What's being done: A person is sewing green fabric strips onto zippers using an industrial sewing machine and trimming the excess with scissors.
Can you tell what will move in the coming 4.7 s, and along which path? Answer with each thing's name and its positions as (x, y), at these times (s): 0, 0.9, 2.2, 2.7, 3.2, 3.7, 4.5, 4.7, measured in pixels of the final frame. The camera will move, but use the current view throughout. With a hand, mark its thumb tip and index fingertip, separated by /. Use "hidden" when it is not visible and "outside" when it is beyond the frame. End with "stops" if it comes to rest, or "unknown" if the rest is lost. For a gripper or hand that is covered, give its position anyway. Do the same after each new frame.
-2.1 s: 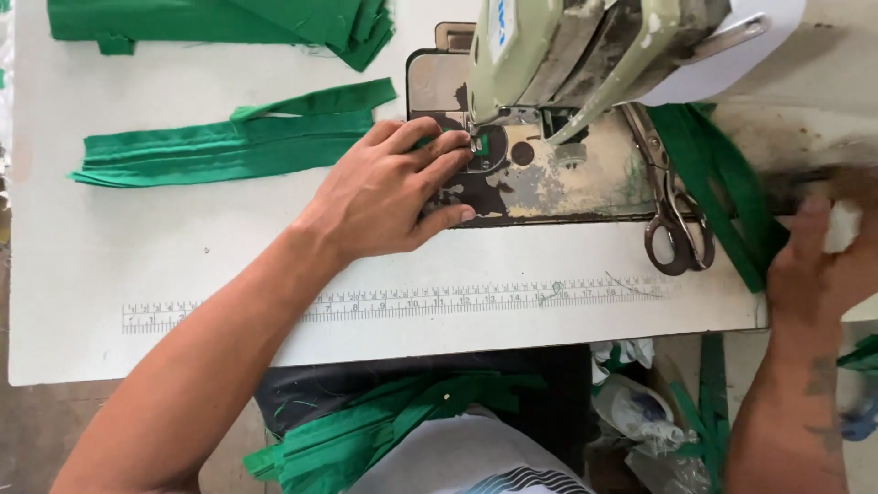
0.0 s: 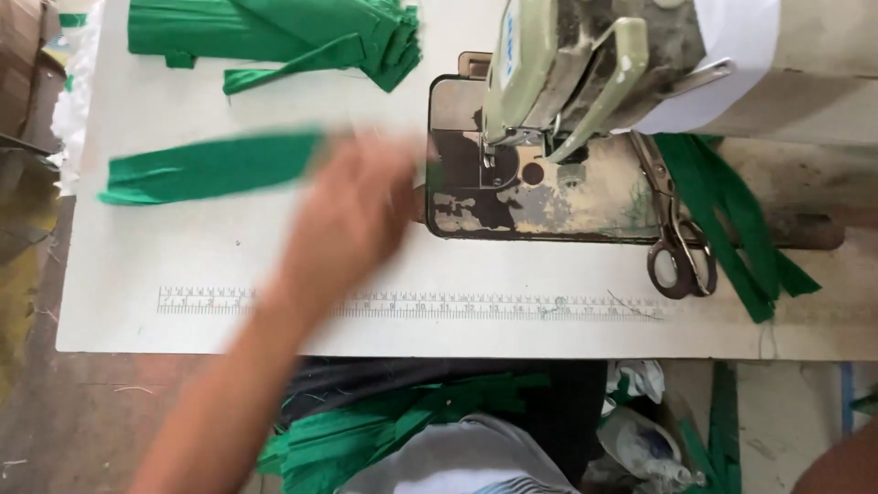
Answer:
metal scissors: (672, 226) (669, 344) (665, 321) (672, 224) (683, 235) stops
green zipper: (240, 165) (236, 229) (235, 228) (269, 240) (529, 336) outside hidden hidden
left hand: (406, 168)/(420, 144) (450, 352)/(438, 297) (435, 367)/(431, 307) (330, 284)/(325, 232) (495, 491)/(533, 454) (425, 429)/(431, 390) (422, 451)/(428, 444) outside/(421, 420)

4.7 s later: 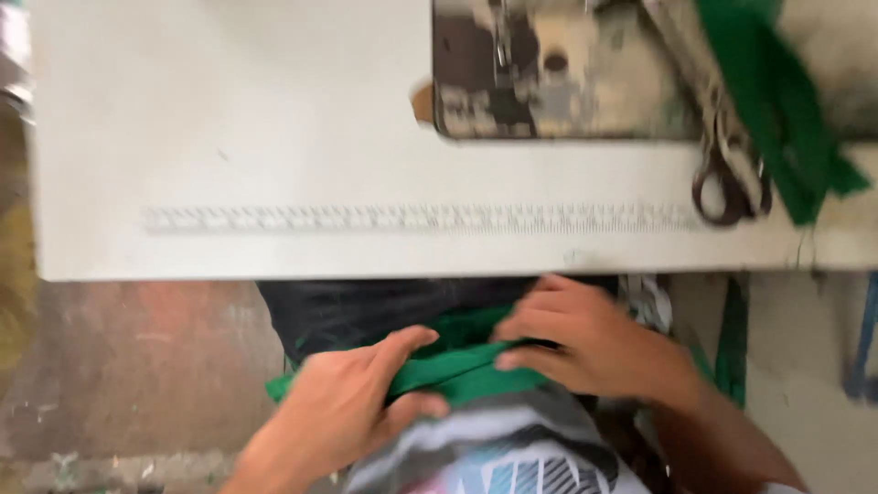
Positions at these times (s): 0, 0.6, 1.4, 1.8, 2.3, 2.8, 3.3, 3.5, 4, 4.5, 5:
green zipper: (446, 368) (353, 173) (326, 164) (305, 143) (300, 143) (286, 142) (284, 145) (285, 146) (286, 86) stops
narrow green fabric strip: outside outside outside outside (438, 164) (474, 162) (499, 150) (502, 151) (502, 81) stops
left hand: (444, 410)/(426, 335) (453, 242)/(454, 152) (379, 220)/(366, 126) outside (469, 176)/(462, 146) (464, 165)/(470, 153) (474, 150)/(485, 142) (465, 157)/(491, 143) (464, 94)/(492, 74) (467, 87)/(491, 63) (465, 82)/(489, 69)
right hand: (497, 366)/(495, 345) (508, 59)/(544, 57) (459, 257)/(460, 135) (574, 154)/(609, 101) (516, 210)/(513, 167) (523, 186)/(510, 142) (526, 179)/(521, 148) (529, 179)/(521, 150) (526, 132)/(519, 81) (526, 128)/(519, 73) (528, 119)/(521, 63)

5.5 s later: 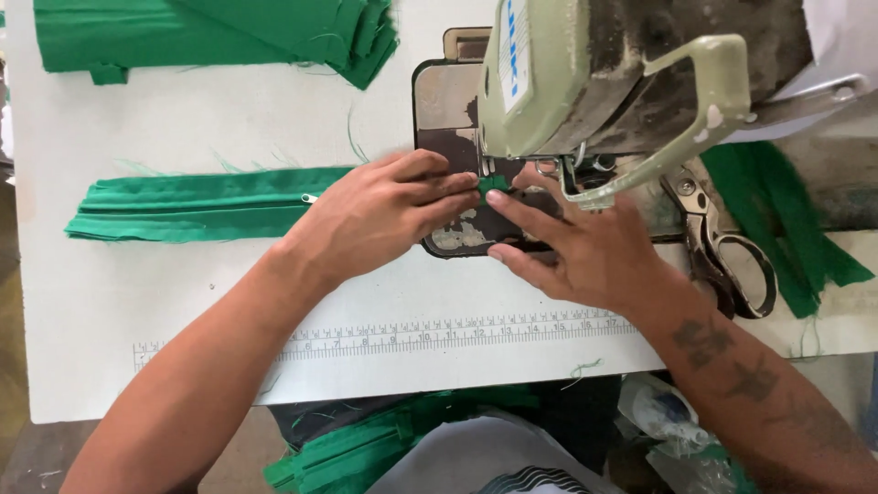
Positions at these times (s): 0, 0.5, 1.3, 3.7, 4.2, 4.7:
green zipper: (272, 204) (272, 202) (274, 197) (263, 185) (260, 174) (184, 246)
narrow green fabric strip: (490, 184) (484, 189) (487, 177) (458, 155) hidden hidden
left hand: (450, 214)/(472, 194) (451, 211)/(464, 199) (455, 196)/(463, 183) (426, 144)/(460, 125) (422, 126)/(438, 122) (345, 219)/(374, 163)

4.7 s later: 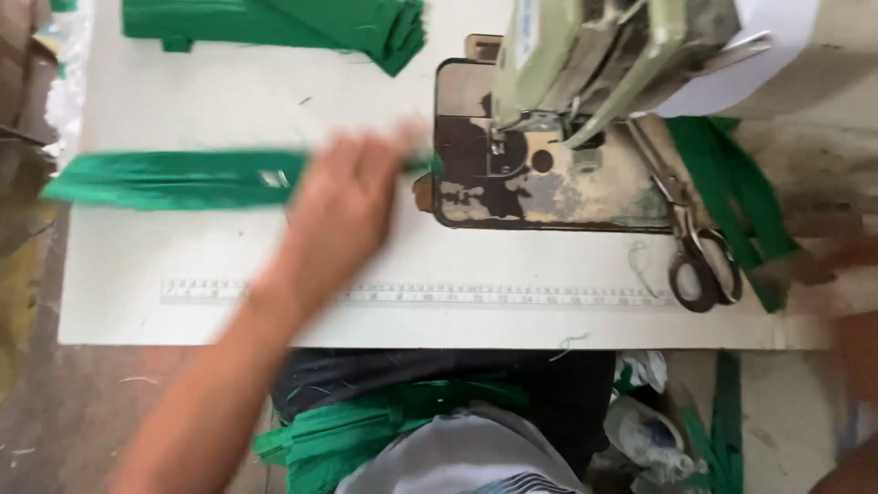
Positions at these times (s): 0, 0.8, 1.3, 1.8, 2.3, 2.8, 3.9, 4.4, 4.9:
metal scissors: (683, 220) (644, 333) (670, 345) (668, 304) (650, 328) (727, 257) (682, 208) stops
green zipper: (240, 178) (254, 215) (266, 221) (258, 226) (256, 223) (259, 217) (247, 206) (281, 222) (272, 277)
narrow green fabric strip: hidden (373, 270) (364, 289) (367, 293) (366, 291) (358, 314) (376, 306) (551, 325) (535, 237)
left hand: (378, 173)/(410, 124) (414, 293)/(426, 299) (445, 288)/(451, 290) (424, 309)/(435, 312) (433, 321)/(437, 317) (337, 300)/(329, 271) (350, 328)/(339, 318) (404, 279)/(412, 231) (410, 298)/(428, 271)
right hand: (805, 302)/(824, 259) (708, 369)/(652, 323) (756, 376)/(687, 348) (723, 353)/(666, 296) (722, 376)/(659, 321) (733, 320)/(730, 280) (537, 185)/(552, 197) (538, 333)/(499, 317) (573, 303)/(548, 279)

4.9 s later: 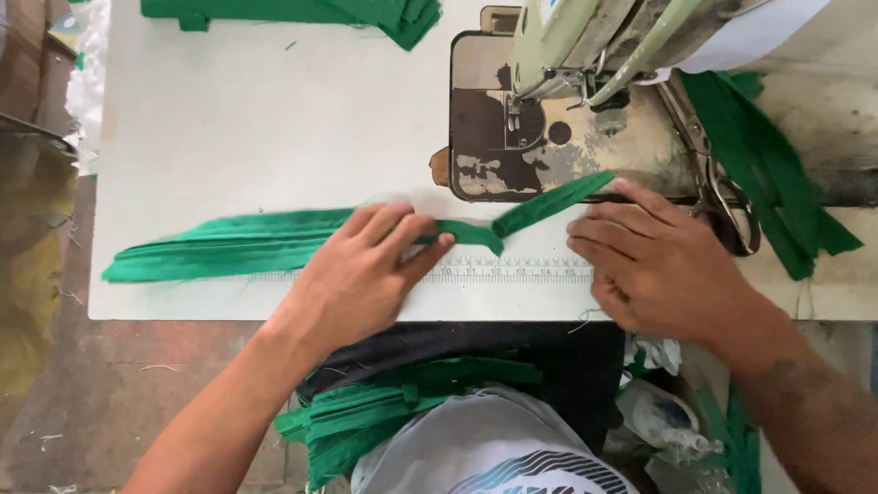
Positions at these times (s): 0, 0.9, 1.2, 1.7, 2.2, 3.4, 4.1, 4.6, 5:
metal scissors: (707, 176) (707, 176) (707, 176) (707, 176) (707, 176) (705, 185) (633, 395) (598, 377) (582, 361)
green zipper: (295, 243) (309, 250) (310, 251) (331, 258) (333, 258) (341, 274) (340, 276) (334, 277) (332, 274)
narrow green fabric strip: (553, 202) (555, 224) (541, 255) (485, 233) (499, 234) (513, 218) (515, 216) (507, 218) (506, 214)
left hand: (429, 264)/(447, 236) (481, 289)/(491, 233) (486, 303)/(494, 235) (503, 299)/(511, 245) (499, 277)/(513, 247) (494, 245)/(499, 232) (496, 233)/(501, 220) stops
right hand: (592, 266)/(567, 243) (552, 221)/(561, 222) (519, 221)/(524, 234) (507, 294)/(532, 214) (495, 297)/(511, 236) (718, 245)/(745, 190) (700, 470)/(644, 402) (633, 453)/(607, 375) (579, 446)/(591, 355)

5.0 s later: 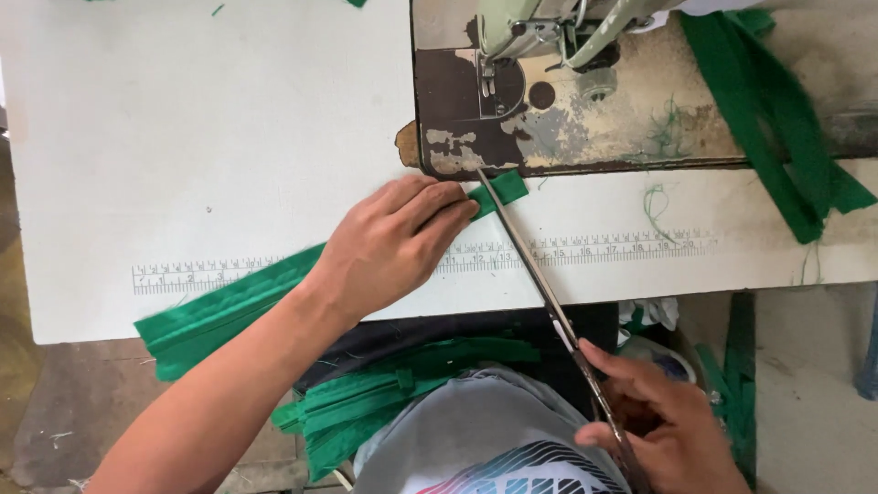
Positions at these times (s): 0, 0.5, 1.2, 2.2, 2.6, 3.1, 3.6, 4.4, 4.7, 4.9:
metal scissors: (576, 350) (700, 132) (704, 116) stops
green zipper: (291, 281) (359, 317) (459, 330) (514, 314) (505, 314) (497, 315) stops
narrow green fabric strip: (483, 199) (472, 209) (216, 35) stops
left hand: (467, 217)/(472, 203) (491, 209)/(504, 189) (502, 259)/(490, 190) (530, 280)/(507, 214) (513, 252)/(501, 183) (511, 257)/(500, 188) (482, 198)/(481, 167) (492, 165)/(486, 166) (493, 177)/(478, 168) (492, 161)/(479, 165)
right hand: (577, 436)/(586, 338) (705, 178)/(697, 129) (515, 196)/(480, 156) (632, 53)/(573, 64) (498, 132)/(501, 113) (508, 184)/(504, 155) (496, 215)/(497, 187) (502, 193)/(505, 161) (505, 185)/(506, 169) (507, 173)/(506, 160)

